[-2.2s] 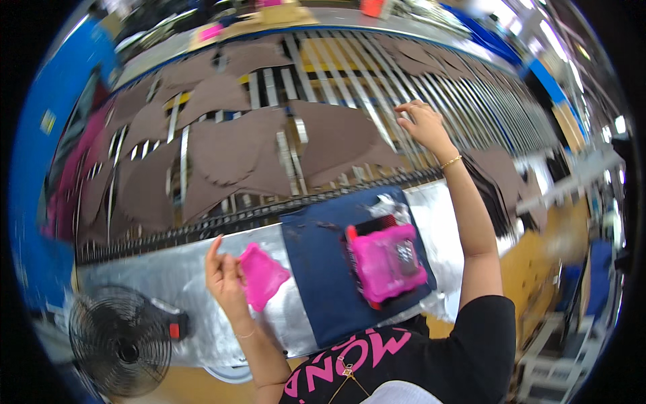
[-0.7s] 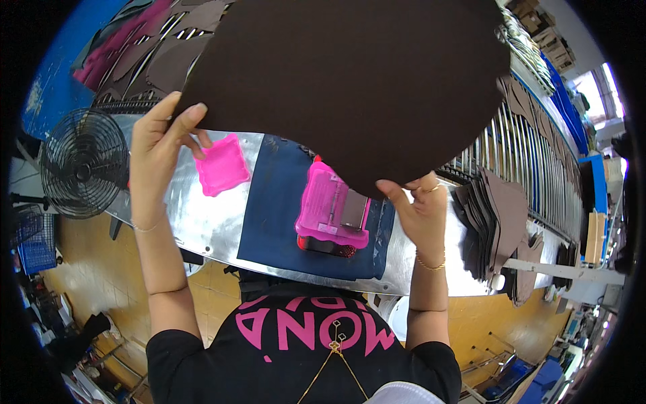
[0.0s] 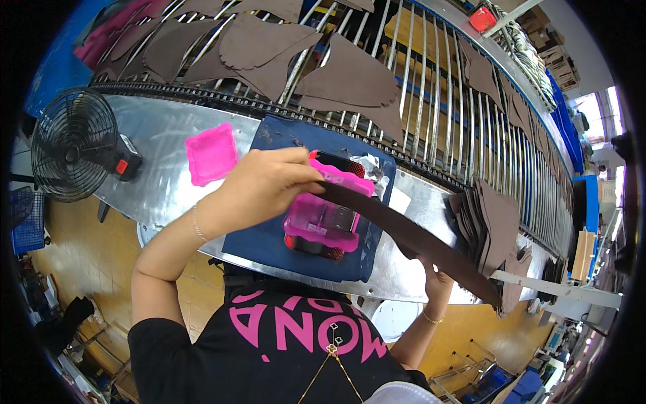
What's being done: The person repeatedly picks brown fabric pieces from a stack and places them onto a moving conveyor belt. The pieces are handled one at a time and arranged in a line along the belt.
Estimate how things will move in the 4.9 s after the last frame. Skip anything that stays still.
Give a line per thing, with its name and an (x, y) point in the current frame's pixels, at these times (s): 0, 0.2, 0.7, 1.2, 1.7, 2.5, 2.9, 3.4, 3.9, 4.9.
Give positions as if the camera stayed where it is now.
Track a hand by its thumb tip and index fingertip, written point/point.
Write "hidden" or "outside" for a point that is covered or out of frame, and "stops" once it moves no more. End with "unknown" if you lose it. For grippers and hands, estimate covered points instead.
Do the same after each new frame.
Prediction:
brown fabric piece: (414, 237) (442, 256) (463, 154) (396, 66) (361, 68) (352, 64) (352, 64) (352, 64) (352, 64) hidden
brown fabric piece: (500, 222) (500, 222) (500, 222) (500, 222) (500, 222) (501, 228) (538, 139) (371, 91) (403, 209) (377, 59)
left hand: (313, 190)/(315, 183) (355, 215)/(358, 208) (482, 93)/(489, 95) (265, 38)/outside (198, 128)/(181, 93) (250, 125)/(247, 86) (315, 117)/(317, 67) (182, 86)/(188, 72) (284, 173)/(286, 167) (340, 37)/(343, 37)
right hand: (424, 258)/(423, 249) (457, 280)/(458, 273) (476, 204)/(484, 194) (398, 96)/(395, 94) (387, 91)/(394, 99) (492, 259)/(499, 267) (541, 227)/(543, 219) (366, 198)/(373, 189) (415, 238)/(417, 232) (496, 257)/(500, 269)

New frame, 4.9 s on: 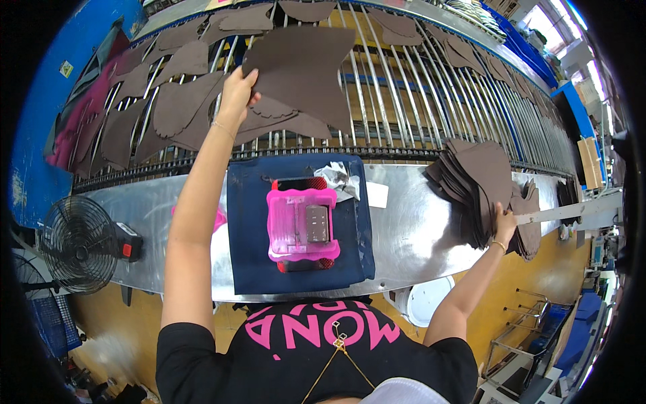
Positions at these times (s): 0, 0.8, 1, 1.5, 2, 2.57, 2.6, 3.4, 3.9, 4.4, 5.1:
brown fabric piece: (303, 73) (279, 99) stops
brown fabric piece: (487, 177) (489, 167) (497, 174) (447, 112) (291, 121) (422, 245) (421, 241) (251, 23) (229, 24) (213, 4) outside
left hand: (260, 70)/(263, 69) (231, 100)/(218, 91) (228, 107)/(218, 92) (303, 133)/(297, 99) (146, 186)/(148, 179) (300, 232)/(304, 225) (312, 231)/(314, 224) (243, 228)/(223, 166) (285, 276)/(294, 200) (287, 274)/(280, 186) (254, 247)/(238, 163)
right hand: (499, 202)/(508, 212) (489, 198)/(501, 213) (500, 205)/(513, 209) (495, 176)/(499, 158) (322, 216)/(320, 208) (447, 237)/(445, 232) (458, 236)/(457, 232) (296, 39)/(295, 38) (273, 28)/(268, 27) (245, 5)/(243, 6) (255, 3)/(252, 3)

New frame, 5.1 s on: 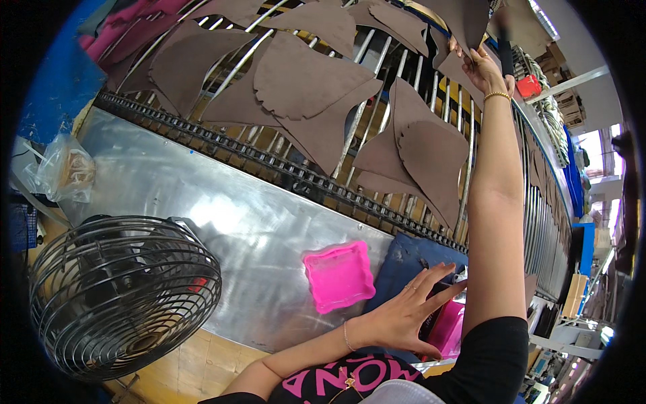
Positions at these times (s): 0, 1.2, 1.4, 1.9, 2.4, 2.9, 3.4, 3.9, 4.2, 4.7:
brown fabric piece: (462, 18) (445, 80) stops
brown fabric piece: (526, 301) (526, 301) (526, 301) (519, 284) (574, 285) (516, 272) (489, 338) (532, 248) (480, 197) (463, 196)
left hand: (440, 354)/(465, 280) (430, 314)/(441, 247) (427, 305)/(422, 233) (414, 277)/(395, 225) (487, 287)/(508, 247) (424, 334)/(431, 311) (454, 330)/(455, 324) (497, 311)/(511, 285) (457, 293)/(477, 262) (438, 278)/(447, 239)
right hand: (470, 47)/(467, 45) (525, 165)/(524, 154) (528, 264)/(530, 264) (511, 314)/(514, 321) (557, 316)/(558, 307) (470, 325)/(477, 319) (474, 335)/(477, 327) (525, 288)/(524, 279) (494, 231)/(495, 224) (512, 309)/(512, 318)

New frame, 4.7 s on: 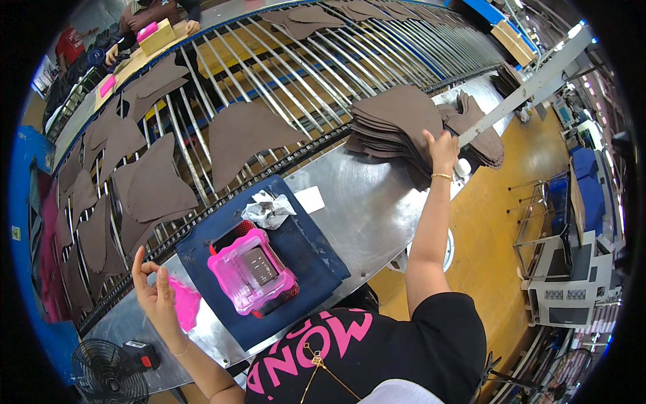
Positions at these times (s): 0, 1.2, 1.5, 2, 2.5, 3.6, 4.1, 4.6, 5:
brown fabric piece: (404, 113) (404, 116) (397, 110) (171, 158) (182, 199) (295, 94) (214, 145) (203, 152) (203, 152)
left hand: (161, 268)/(140, 248) (189, 266)/(170, 245) (188, 263)/(170, 241) (142, 259)/(143, 252) (139, 311)/(136, 306) (166, 162)/(149, 140) (131, 272)/(109, 261) (144, 260)/(121, 247) (157, 264)/(128, 248)
right hand: (421, 131)/(438, 135) (435, 141)/(447, 133) (431, 128)/(436, 121) (274, 188)/(271, 168) (270, 248)/(266, 239) (367, 74)/(372, 69) (242, 127)/(248, 123) (428, 132)/(441, 133) (431, 137)/(445, 135)

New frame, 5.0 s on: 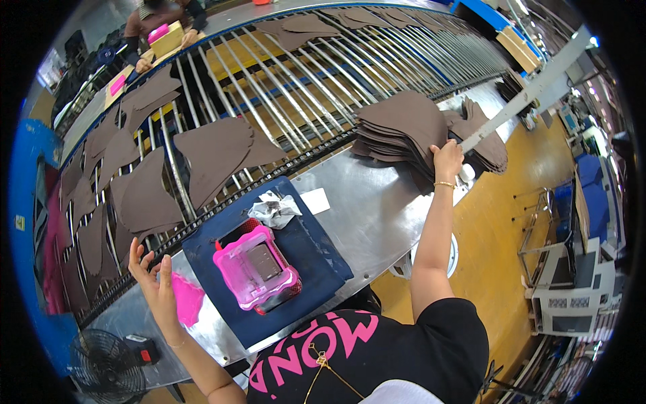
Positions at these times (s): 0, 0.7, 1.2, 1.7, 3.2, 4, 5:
brown fabric piece: (407, 119) (196, 163) (201, 194) (357, 211) (196, 150) stops
brown fabric piece: hidden (403, 128) (403, 128) (403, 128) (403, 128) (408, 123) (155, 234)
left hand: (164, 256)/(136, 239) (145, 260)/(146, 247) (151, 302)/(151, 298) (254, 260)/(251, 254) (143, 258)/(111, 237) (175, 251)/(143, 225) (139, 274)/(138, 265)
right hand: (437, 144)/(452, 141) (285, 207)/(280, 189) (290, 234)/(288, 231) (409, 201)/(407, 196) (236, 137)/(247, 131) (428, 146)/(445, 150) (274, 222)/(267, 198)

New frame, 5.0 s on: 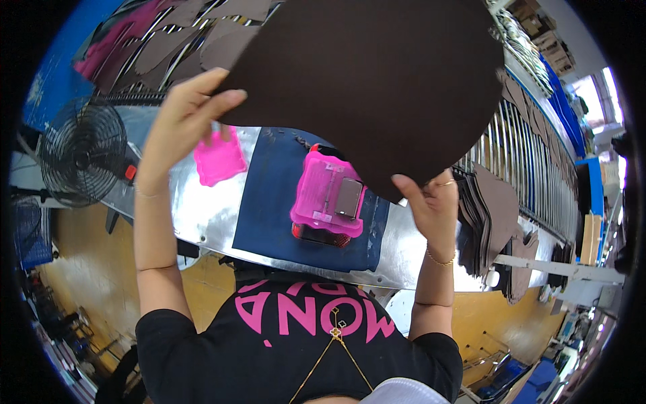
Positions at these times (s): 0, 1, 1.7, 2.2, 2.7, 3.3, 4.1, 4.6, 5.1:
brown fabric piece: (373, 86) (479, 222) (379, 62) (344, 74) (336, 68) stops
brown fabric piece: (499, 202) (499, 202) (499, 202) (499, 202) (526, 209) (464, 93) (418, 199) (500, 163) (425, 109)
left hand: (238, 98)/(241, 90) (363, 204)/(367, 196) (340, 58)/(340, 48) (315, 69)/(298, 59) (300, 72)/(287, 50) (353, 87)/(354, 78) (298, 168)/(300, 161) (387, 175)/(383, 152) (249, 114)/(250, 94)
right hand: (397, 178)/(407, 156) (485, 253)/(486, 256) (497, 226)/(506, 233) (492, 240)/(497, 254) (500, 240)/(508, 248) (494, 182)/(499, 179) (413, 231)/(416, 225) (507, 207)/(504, 212) (454, 138)/(459, 134)

